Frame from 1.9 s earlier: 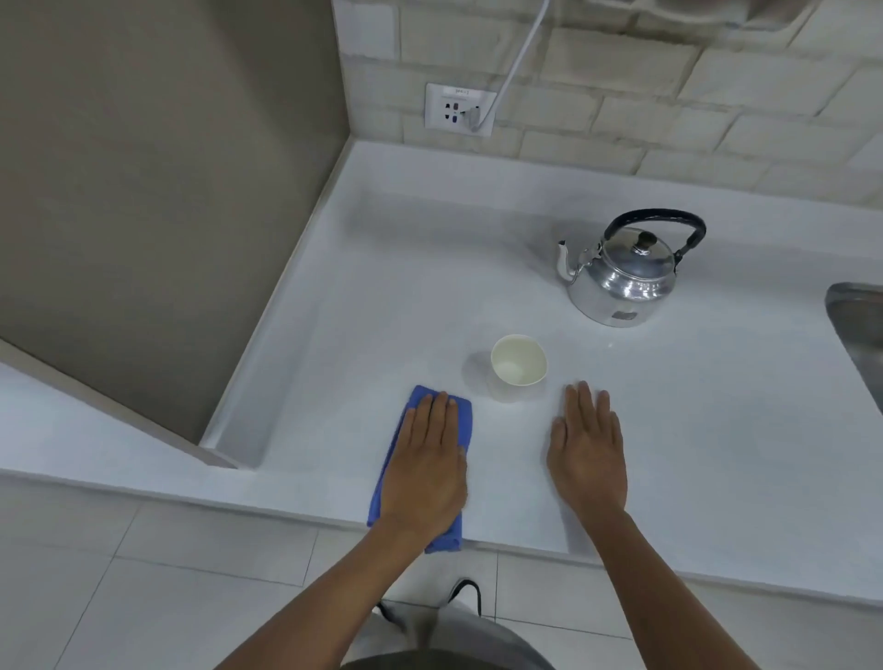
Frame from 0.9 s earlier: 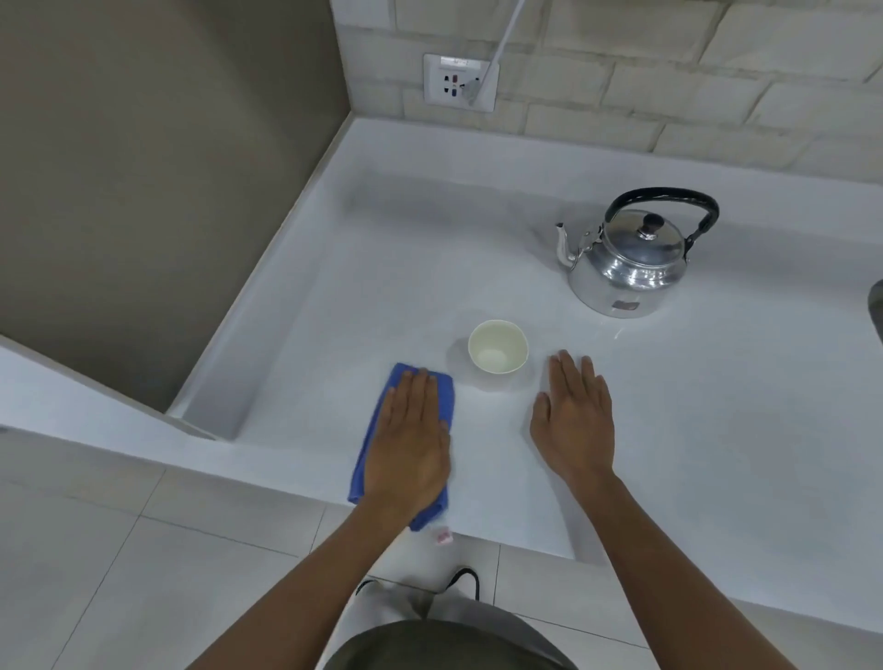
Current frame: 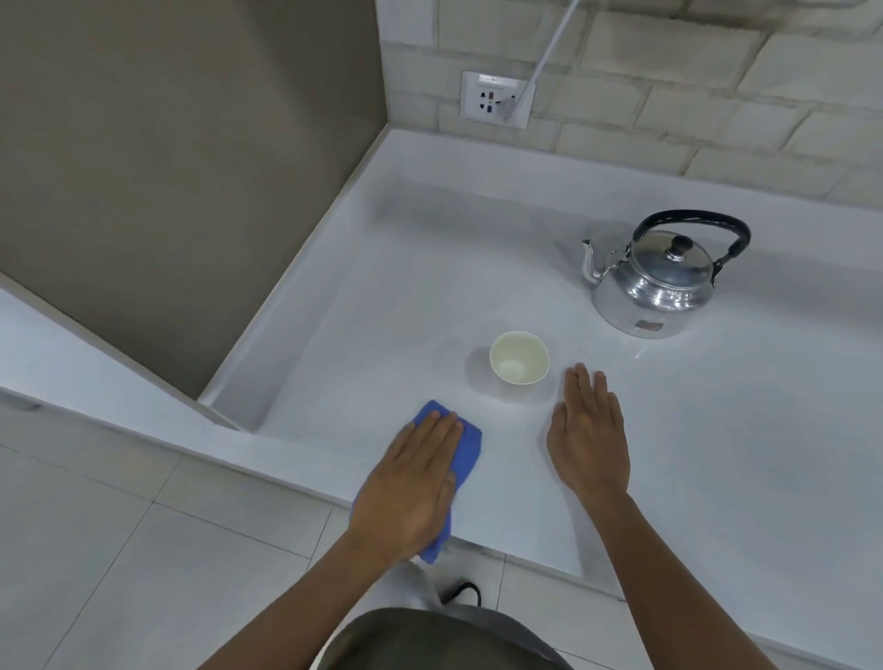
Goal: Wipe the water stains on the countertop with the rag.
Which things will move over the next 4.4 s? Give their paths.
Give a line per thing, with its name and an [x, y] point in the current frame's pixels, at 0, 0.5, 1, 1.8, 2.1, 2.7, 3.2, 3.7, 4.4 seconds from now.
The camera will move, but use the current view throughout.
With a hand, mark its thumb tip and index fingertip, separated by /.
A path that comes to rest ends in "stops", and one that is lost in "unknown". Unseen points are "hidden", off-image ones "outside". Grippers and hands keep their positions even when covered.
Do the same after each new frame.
blue rag: [425, 479] [426, 488] [401, 422] [377, 440] [406, 371] [413, 365] [414, 326] [409, 303] [437, 291]
left hand: [445, 475]/[448, 432] [459, 482]/[458, 435] [431, 408]/[421, 367] [404, 431]/[413, 389] [430, 360]/[424, 326] [443, 358]/[441, 320] [440, 314]/[433, 283] [436, 290]/[428, 265] [462, 282]/[453, 252]
right hand: [569, 407]/[575, 377] [569, 407]/[576, 376] [566, 407]/[574, 374] [571, 403]/[570, 372] [570, 403]/[571, 374] [575, 379]/[579, 350] [565, 375]/[580, 347] stops

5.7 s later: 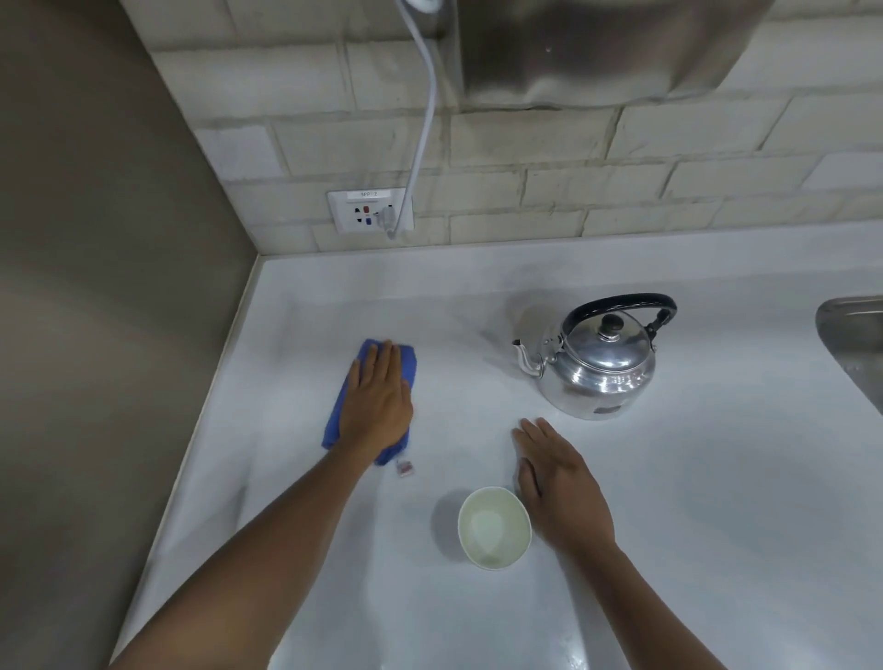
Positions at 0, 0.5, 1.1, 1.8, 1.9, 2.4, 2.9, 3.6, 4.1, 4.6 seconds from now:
blue rag: [371, 401] [387, 406] [379, 395] [362, 413] [370, 407] [384, 423] [420, 410] [421, 384] [469, 428] [461, 430]
left hand: [400, 387]/[388, 356] [421, 393]/[421, 366] [411, 382]/[409, 357] [392, 396]/[382, 366] [403, 390]/[392, 358] [416, 413]/[417, 380] [444, 422]/[465, 393] [452, 385]/[463, 357] [486, 454]/[522, 435] [393, 458]/[382, 417]
right hand: [531, 462]/[519, 432] [528, 461]/[519, 430] [531, 460]/[521, 432] [532, 459]/[520, 431] [532, 460]/[521, 431] [531, 460]/[521, 431] [543, 461]/[532, 431] [550, 457]/[531, 436] [559, 453]/[539, 435] [490, 414]/[464, 401]

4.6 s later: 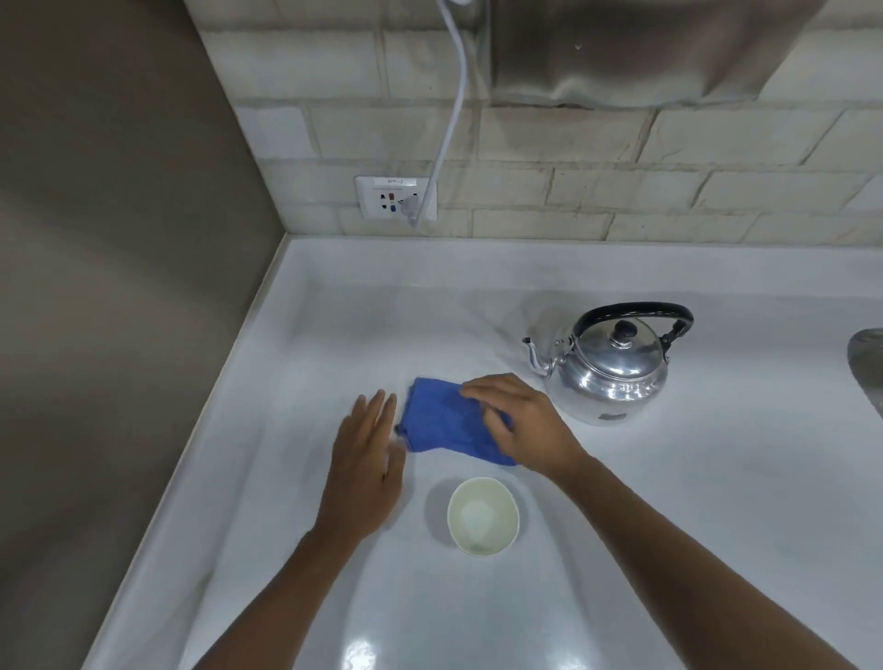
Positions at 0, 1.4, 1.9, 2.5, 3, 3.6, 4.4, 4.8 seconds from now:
blue rag: [462, 420] [514, 413] [519, 417] [512, 416] [542, 446] [571, 486] [652, 546] [616, 575]
left hand: [394, 439]/[388, 399] [407, 494]/[379, 451] [408, 494]/[379, 450] [407, 493]/[380, 451] [406, 494]/[380, 450] [407, 496]/[383, 454] [415, 513]/[402, 468] [419, 531]/[408, 481]
right hand: [493, 407]/[468, 392] [503, 411]/[475, 387] [512, 418]/[487, 391] [500, 417]/[475, 393] [527, 443]/[508, 411] [552, 480]/[531, 444] [638, 535]/[614, 493] [602, 572]/[570, 518]

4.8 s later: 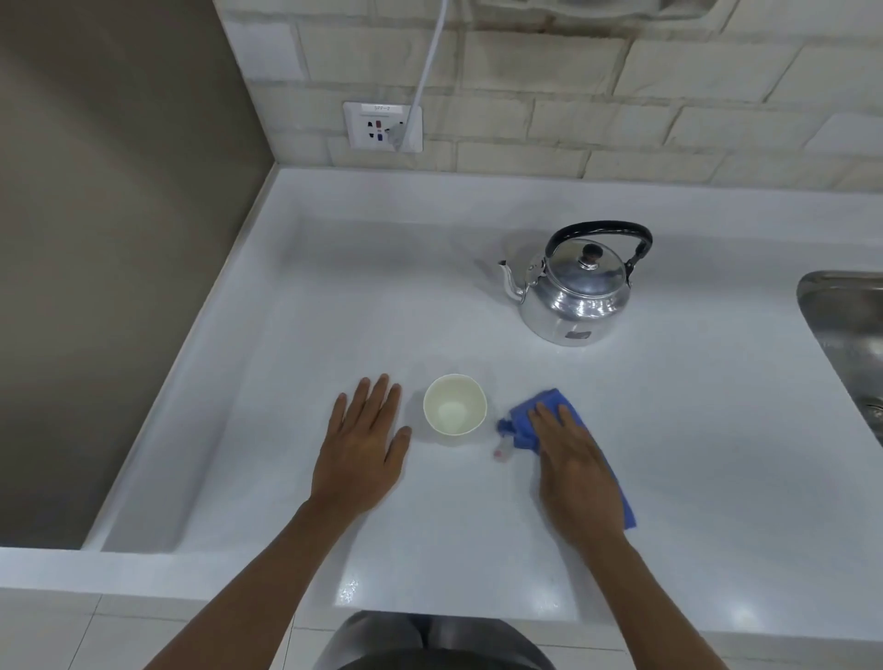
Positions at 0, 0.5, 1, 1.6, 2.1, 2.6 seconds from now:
blue rag: [571, 461] [569, 461] [559, 453] [561, 498] [538, 498] [664, 511]
left hand: [399, 429]/[391, 389] [400, 447]/[387, 401] [400, 448]/[388, 402] [398, 462]/[383, 414] stops
right hand: [559, 457]/[535, 419] [555, 460]/[537, 420] [544, 449]/[538, 408] [541, 496]/[529, 451] [523, 497]/[521, 446] [653, 491]/[647, 457]

